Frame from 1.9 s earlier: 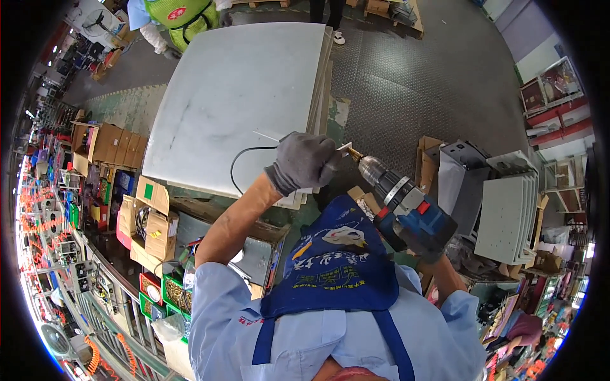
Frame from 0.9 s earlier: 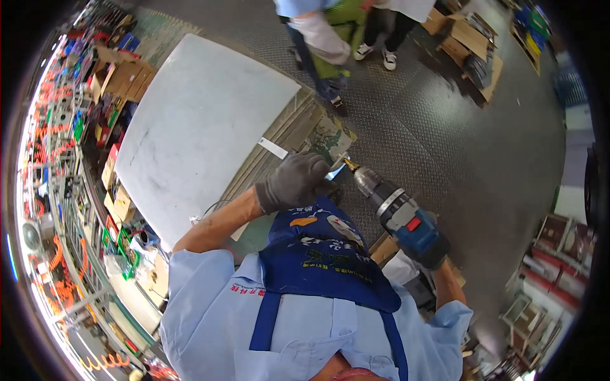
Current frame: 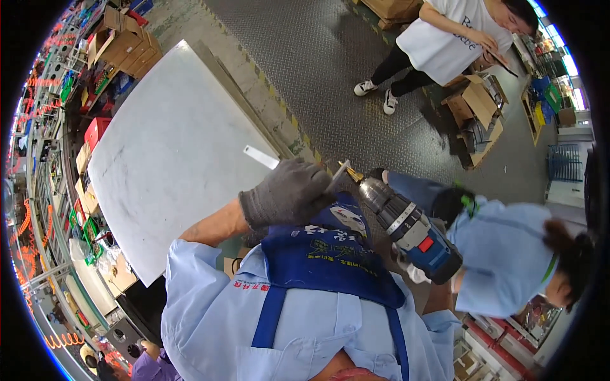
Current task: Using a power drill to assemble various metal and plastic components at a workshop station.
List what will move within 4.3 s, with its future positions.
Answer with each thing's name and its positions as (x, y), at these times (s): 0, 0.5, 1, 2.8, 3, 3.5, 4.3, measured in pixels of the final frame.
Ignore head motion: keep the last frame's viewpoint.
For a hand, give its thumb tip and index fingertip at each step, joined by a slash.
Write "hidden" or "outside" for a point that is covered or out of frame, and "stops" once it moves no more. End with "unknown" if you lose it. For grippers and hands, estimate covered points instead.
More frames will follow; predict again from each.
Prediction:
blue cordless drill: (412, 231) (390, 111) (367, 34) (133, 7) (122, 13) (93, 48) (82, 49)
bent metal bracket with cable: (273, 164) (269, 87) (264, 24) (123, 24) (116, 29) (90, 58) (71, 60)
left hand: (331, 199)/(319, 192) (320, 96)/(311, 95) (273, 23)/(268, 29) (128, 21)/(115, 32) (121, 28)/(107, 37) (93, 59)/(84, 64) (67, 61)/(66, 61)
right hand: (435, 231)/(434, 213) (381, 123)/(378, 111) (372, 54)/(367, 48) (136, 12)/(135, 14) (123, 20)/(122, 22) (94, 51)/(93, 54) (77, 60)/(80, 56)

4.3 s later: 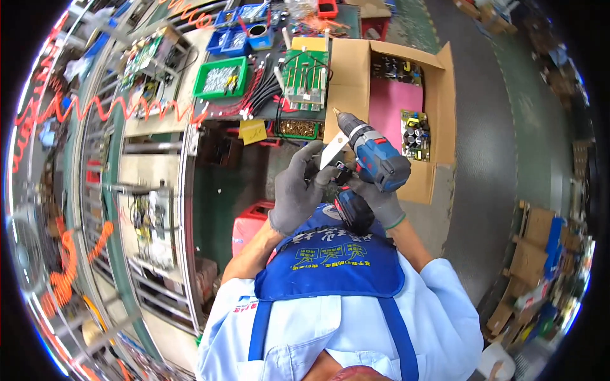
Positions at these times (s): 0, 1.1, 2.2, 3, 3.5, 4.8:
blue cordless drill: (375, 152) (397, 200) (399, 209) (390, 228) (387, 228) (347, 268)
bent metal bracket with cable: (331, 153) (389, 196) (381, 177) (376, 190) (374, 192) (349, 177)
yellow-handled pliers: (232, 83) hidden (338, 187) (357, 209) (352, 209) (336, 198)
left hand: (332, 169)/(318, 144) (249, 85)/(244, 86) (306, 218)/(323, 206) (326, 226)/(344, 228) (323, 222)/(339, 221) (323, 203)/(325, 192)
right hand: (350, 184)/(355, 166) (360, 205)/(352, 212) (370, 202)/(376, 199) (359, 215)/(364, 211) (360, 213)/(363, 211) (329, 274)/(338, 266)

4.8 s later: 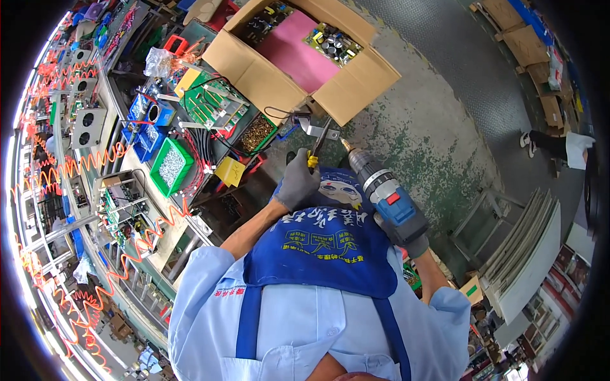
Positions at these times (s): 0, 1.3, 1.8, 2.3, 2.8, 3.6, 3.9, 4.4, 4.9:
blue cordless drill: (385, 195) (357, 215) (347, 224) (383, 219) (398, 217) (436, 168) (414, 170) (411, 162) (438, 164)
bent metal bracket with cable: (312, 130) (316, 145) (329, 145) (352, 137) (346, 149) (380, 169) (380, 178) (386, 183) (423, 179)
yellow-handled pliers: (315, 155) (309, 176) (311, 177) (341, 175) (345, 178) (361, 193) (358, 200) (357, 207) (250, 170)
left hand: (317, 168)/(309, 160) (310, 189)/(306, 177) (309, 189)/(307, 175) (334, 185)/(330, 173) (338, 186)/(336, 173) (343, 217)/(349, 209) (338, 220)/(348, 212) (339, 226)/(355, 214) (266, 174)/(263, 176)
right hand: (377, 215)/(378, 201) (352, 234)/(357, 217) (351, 237)/(352, 224) (392, 228)/(386, 217) (401, 229)/(401, 214) (408, 178)/(407, 171) (393, 189)/(398, 171) (388, 188)/(390, 168) (419, 184)/(421, 174)

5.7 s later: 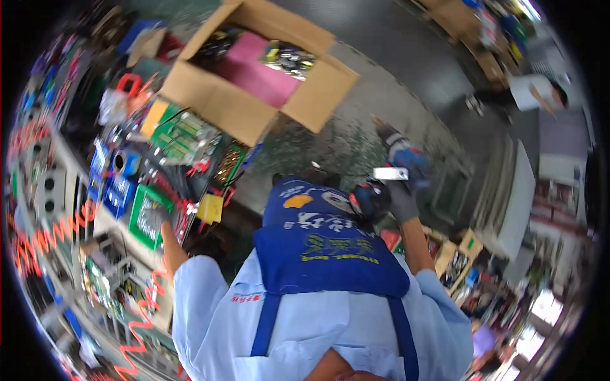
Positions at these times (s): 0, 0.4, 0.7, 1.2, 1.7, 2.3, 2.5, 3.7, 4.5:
blue cordless drill: (403, 159) (401, 141) (401, 138) (427, 166) (390, 182) (385, 193) (385, 192) (390, 190) (409, 185)
bent metal bracket with cable: (387, 174) (381, 149) (362, 138) (303, 127) (342, 165) (351, 180) (351, 181) (361, 181) (363, 183)
yellow-handled pliers: (189, 209) (161, 215) stops
left hand: (156, 200)/(146, 209) (355, 168)/(352, 144) (363, 161)/(364, 156) (302, 114)/(315, 117) (346, 150)/(346, 162) (355, 158)/(357, 165) (356, 160)/(357, 173) (368, 159)/(367, 165) (366, 161)/(362, 160)
right hand: (386, 174)/(384, 169) (376, 158)/(372, 149) (380, 157)/(377, 148) (413, 186)/(411, 181) (377, 206)/(380, 197) (375, 208)/(384, 192) (375, 208)/(382, 193) (376, 208)/(383, 196) (393, 211)/(394, 201)

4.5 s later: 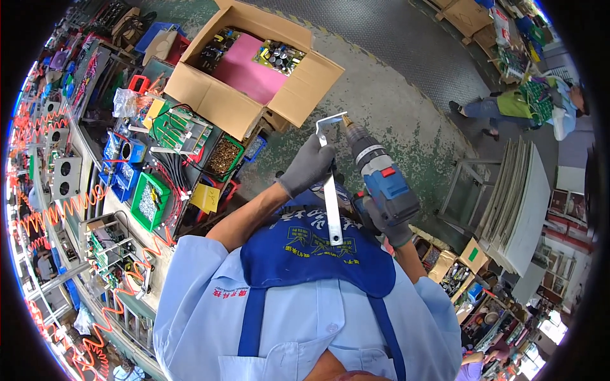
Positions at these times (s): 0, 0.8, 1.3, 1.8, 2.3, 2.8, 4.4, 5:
blue cordless drill: (381, 175) (391, 175) (375, 172) (372, 174) (364, 178) (354, 180) (415, 152) (413, 145)
bent metal bracket with cable: (328, 171) (334, 164) (326, 149) (324, 153) (336, 162) (325, 123) (370, 120) (364, 111)
left hand: (329, 147)/(329, 148) (339, 138)/(342, 147) (331, 138)/(331, 135) (332, 153)/(328, 139) (336, 136)/(334, 131) (325, 103)/(325, 113) (374, 148)/(378, 144) (373, 142)/(374, 133)
right hand: (363, 203)/(364, 192) (368, 195)/(366, 181) (356, 201)/(358, 191) (352, 202)/(356, 190) (352, 197)/(359, 184) (362, 193)/(360, 182) (391, 178)/(377, 164) (379, 176)/(372, 181)

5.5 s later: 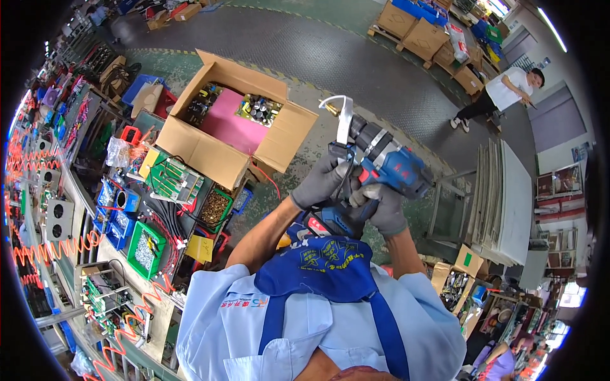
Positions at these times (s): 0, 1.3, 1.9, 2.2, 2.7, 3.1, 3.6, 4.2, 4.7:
blue cordless drill: (391, 160) (381, 145) (354, 135) (358, 140) (356, 142) (355, 141) (367, 141) (344, 161) (331, 163)
bent metal bracket with cable: (342, 136) (322, 143) (287, 142) (286, 144) (272, 143) (270, 141) (278, 134) (284, 129) (277, 131)
left hand: (350, 166)/(354, 166) (329, 179)/(339, 178) (306, 177)/(320, 172) (300, 174)/(308, 184) (288, 167)/(290, 182) (282, 168)/(278, 179) (286, 171)/(283, 182) (291, 161)/(297, 194) (284, 147)/(290, 162)
right hand: (369, 190)/(359, 192) (370, 182)/(349, 173) (344, 177)/(317, 160) (342, 178)/(320, 169) (330, 181)/(314, 165) (333, 179)/(324, 181) (339, 181)/(324, 162) (330, 175)/(325, 162) (322, 193)/(324, 175)

